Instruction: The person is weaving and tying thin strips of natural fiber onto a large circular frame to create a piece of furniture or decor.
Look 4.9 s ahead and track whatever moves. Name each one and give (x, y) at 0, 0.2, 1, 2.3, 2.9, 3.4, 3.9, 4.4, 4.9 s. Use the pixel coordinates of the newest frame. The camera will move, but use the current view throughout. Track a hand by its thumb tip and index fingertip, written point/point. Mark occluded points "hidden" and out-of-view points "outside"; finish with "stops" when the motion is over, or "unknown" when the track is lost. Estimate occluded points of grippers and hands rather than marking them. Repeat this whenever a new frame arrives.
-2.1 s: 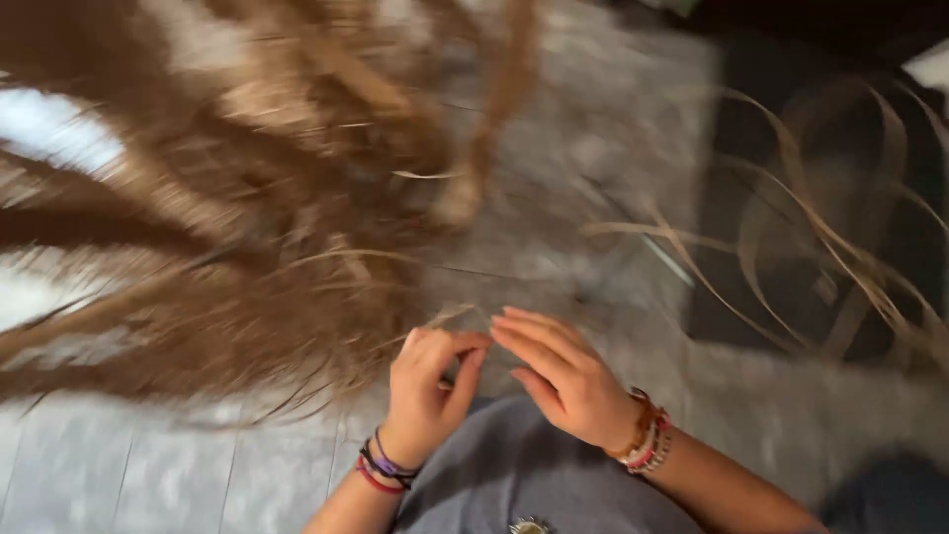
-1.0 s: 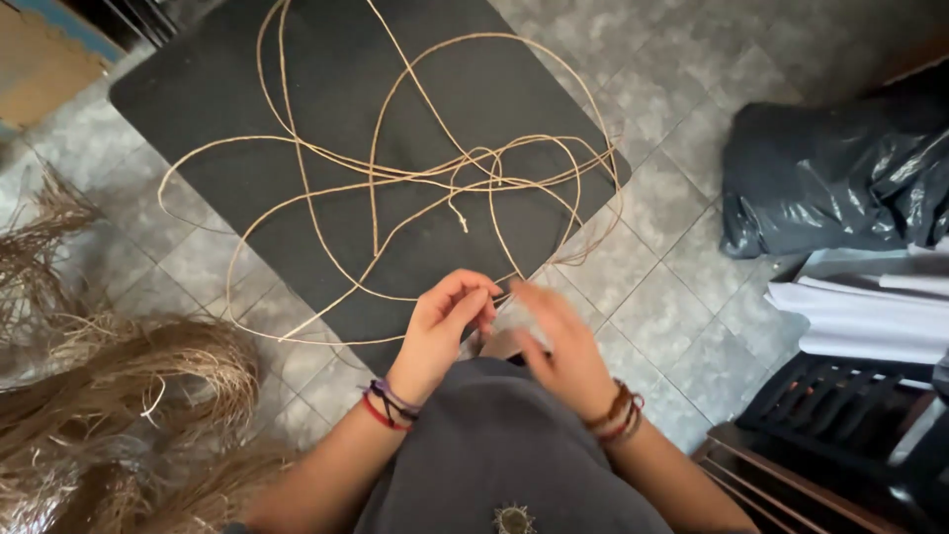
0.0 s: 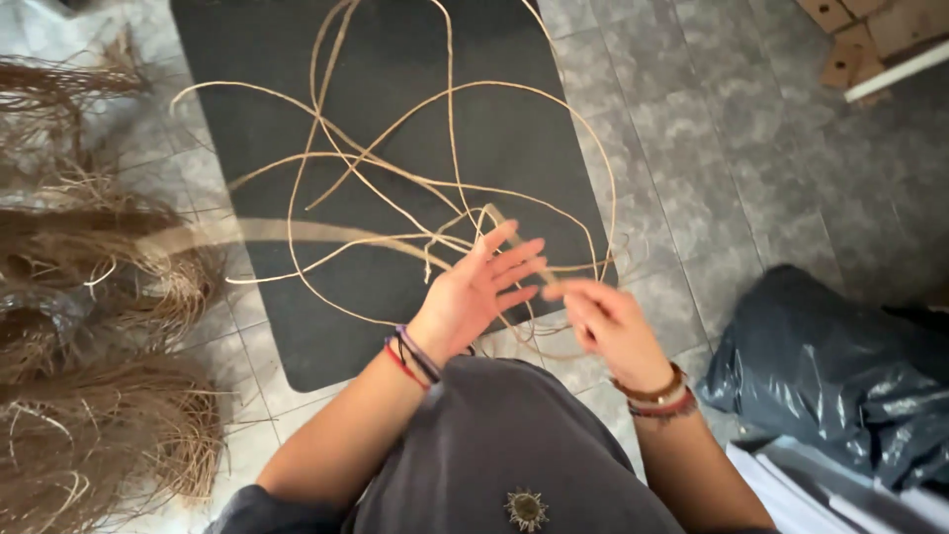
thin tan fiber strip: (534, 264) (506, 263) (538, 240) (519, 219) (535, 245) (529, 286) (496, 325) (441, 412) outside
left hand: (480, 239)/(514, 223) (450, 203)/(485, 195) (535, 233)/(568, 234) (445, 136)/(471, 163) (531, 201)/(559, 242) (464, 221)/(506, 221) (435, 294)/(479, 291) (364, 432)/(410, 430) outside
right hand: (573, 295)/(553, 284) (568, 303)/(560, 300) (535, 265)/(516, 249) (582, 301)/(588, 316) (561, 278)/(552, 294) (582, 334)/(574, 352) (539, 375)/(538, 403) (462, 459)/(455, 475) outside

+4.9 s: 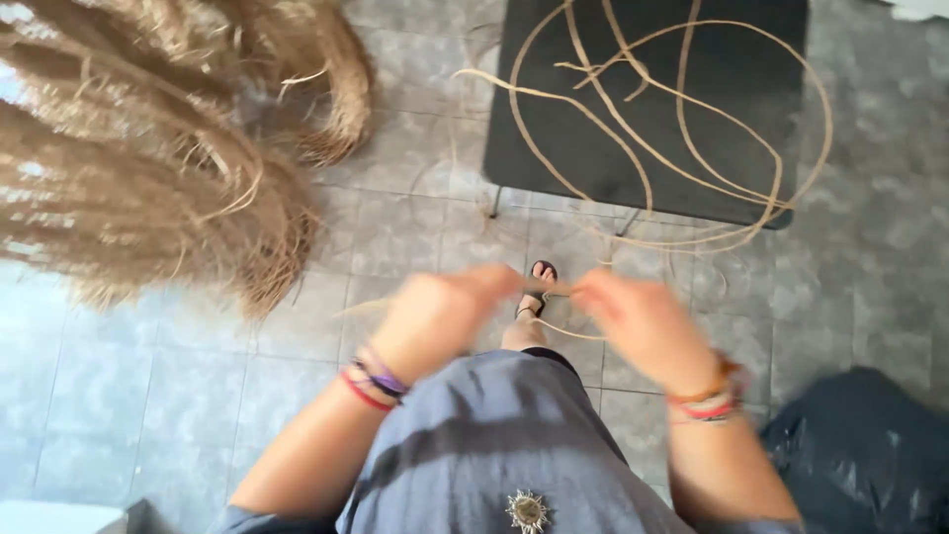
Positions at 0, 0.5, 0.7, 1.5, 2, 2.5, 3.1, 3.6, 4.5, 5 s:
thin tan fiber strip: (549, 288) (461, 261) (394, 221) (223, 157) (86, 83) (22, 4) outside outside outside outside
left hand: (517, 305)/(537, 284) (433, 295)/(441, 273) (312, 283)/(312, 287) (215, 199)/(214, 207) (58, 108)/(73, 100) outside/(16, 24) outside outside outside outside
right hand: (587, 303)/(581, 303) (493, 258)/(494, 265) (486, 194)/(493, 206) (230, 120)/(261, 129) (103, 54)/(138, 67) outside outside outside outside outside

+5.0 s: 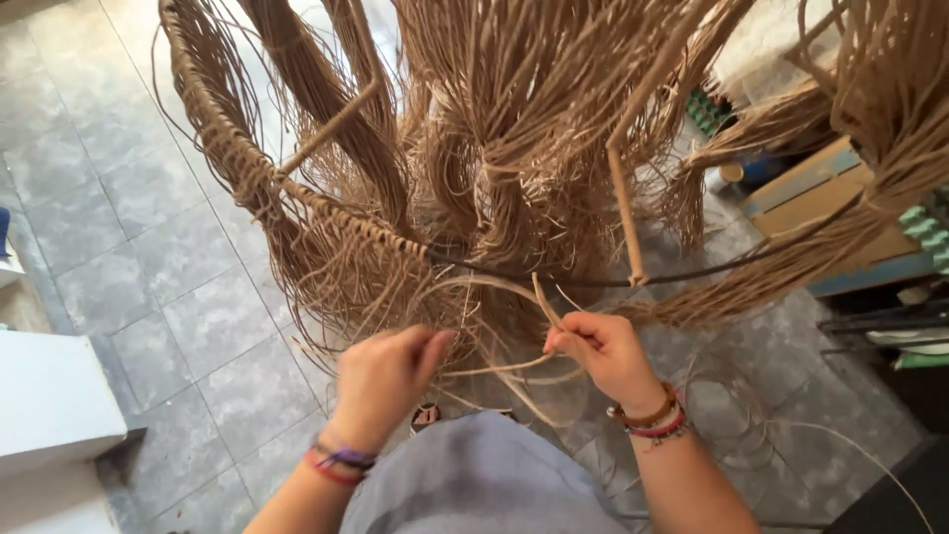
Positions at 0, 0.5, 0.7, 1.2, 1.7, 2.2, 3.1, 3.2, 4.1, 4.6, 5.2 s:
thin tan fiber strip: (549, 314) (543, 317) (533, 313) (529, 321) (527, 312) (515, 316) (470, 299) (476, 309) (481, 289) (476, 297) (461, 296)
left hand: (445, 340)/(432, 347) (538, 322)/(525, 289) (525, 310)/(529, 304) (497, 351)/(490, 272) (514, 341)/(511, 315) (495, 346)/(507, 297) (381, 252)/(421, 308) (393, 221)/(426, 284) (367, 151)/(412, 200) (374, 220)/(401, 248) (404, 318)/(405, 376)
right hand: (550, 331)/(556, 352) (541, 326)/(541, 347) (530, 328)/(535, 349) (529, 322)/(548, 350) (527, 324)/(544, 351) (527, 333)/(514, 357) (489, 323)/(489, 316) (500, 320)/(500, 317) (503, 342)/(496, 351) (491, 349)/(482, 352) (493, 282)/(508, 271)

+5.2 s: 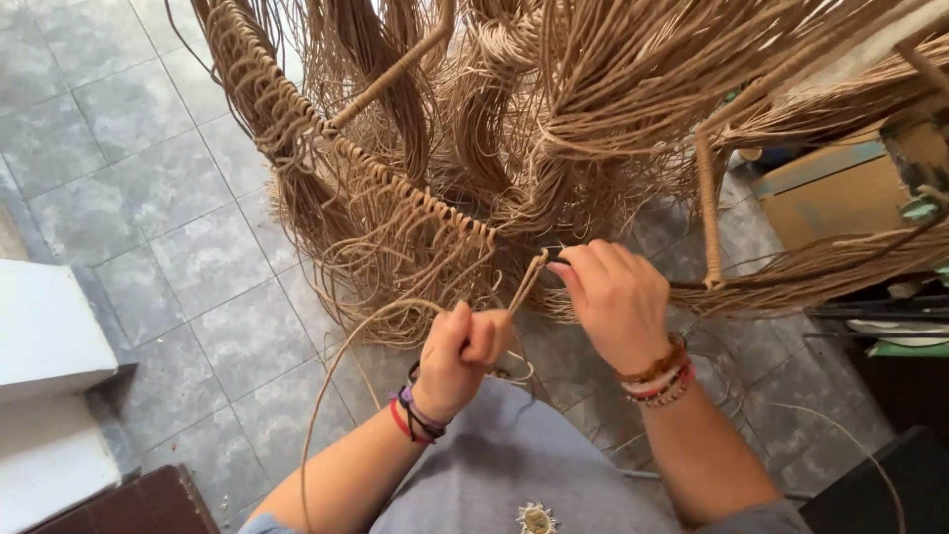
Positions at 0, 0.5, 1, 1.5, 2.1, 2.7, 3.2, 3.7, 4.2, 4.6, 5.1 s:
thin tan fiber strip: (525, 285) (481, 274) (480, 255) hidden hidden hidden hidden hidden hidden hidden hidden
left hand: (462, 303)/(458, 362) (496, 343)/(480, 371) (446, 332)/(492, 309) outside outside outside outside outside outside outside outside
right hand: (552, 269)/(566, 257) (487, 249)/(497, 245) (489, 285)/(506, 234) outside outside outside outside outside outside outside outside

